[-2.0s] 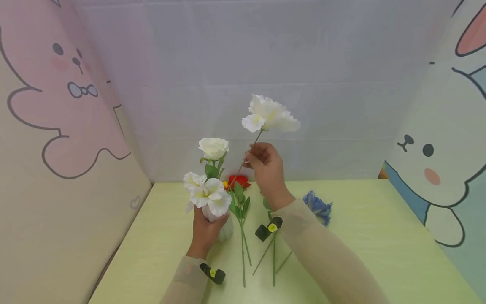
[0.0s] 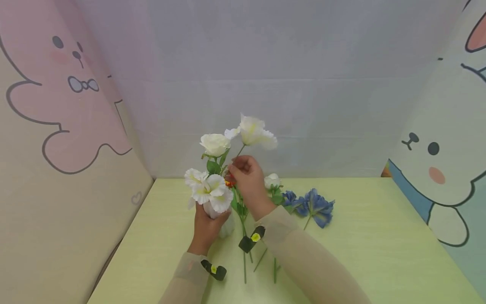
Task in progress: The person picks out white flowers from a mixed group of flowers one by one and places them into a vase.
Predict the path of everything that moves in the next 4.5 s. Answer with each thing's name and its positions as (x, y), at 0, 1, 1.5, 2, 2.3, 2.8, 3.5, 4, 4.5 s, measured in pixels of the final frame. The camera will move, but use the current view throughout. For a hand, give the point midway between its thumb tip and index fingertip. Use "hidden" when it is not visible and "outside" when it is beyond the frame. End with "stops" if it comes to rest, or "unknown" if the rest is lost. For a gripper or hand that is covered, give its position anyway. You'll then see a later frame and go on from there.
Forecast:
white iris flower: (251, 133) (242, 142) (237, 147) (237, 148) (232, 152) (226, 159) (225, 164) (224, 167) hidden
right hand: (230, 163) (226, 173) (227, 173) (231, 165) (226, 169) (219, 176) unknown

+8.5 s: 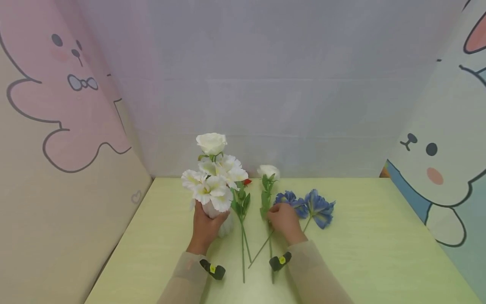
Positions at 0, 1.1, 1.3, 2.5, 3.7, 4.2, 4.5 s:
white rose with leafy stem: (267, 193) (262, 190) (258, 191) (263, 176) (278, 149) (296, 135) (304, 134)
right hand: (267, 214) (260, 210) (258, 212) (260, 203) (260, 175) (268, 155) (272, 150)

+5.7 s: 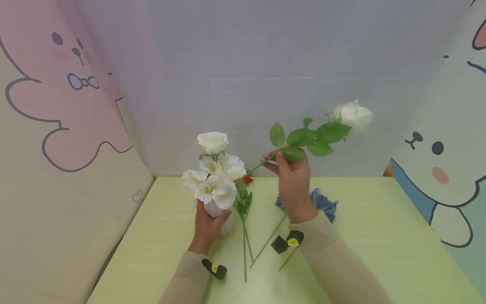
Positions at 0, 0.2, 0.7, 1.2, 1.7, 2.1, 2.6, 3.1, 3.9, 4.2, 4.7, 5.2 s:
white rose with leafy stem: (312, 138) (315, 139) (304, 148) (291, 153) (277, 153) (267, 151) (252, 159) (245, 161) (243, 157) (246, 157) stops
right hand: (276, 150) (277, 151) (268, 159) (256, 162) (247, 166) (240, 166) (228, 176) (225, 176) (228, 179) (231, 177) stops

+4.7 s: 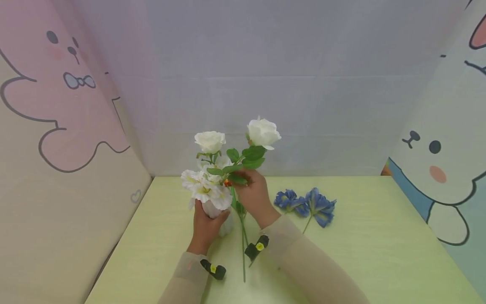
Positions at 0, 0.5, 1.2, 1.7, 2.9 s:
white rose with leafy stem: (246, 157) (245, 158) (235, 167) (234, 168) (231, 176)
right hand: (227, 176) (227, 174) (221, 187) (221, 178) (223, 185)

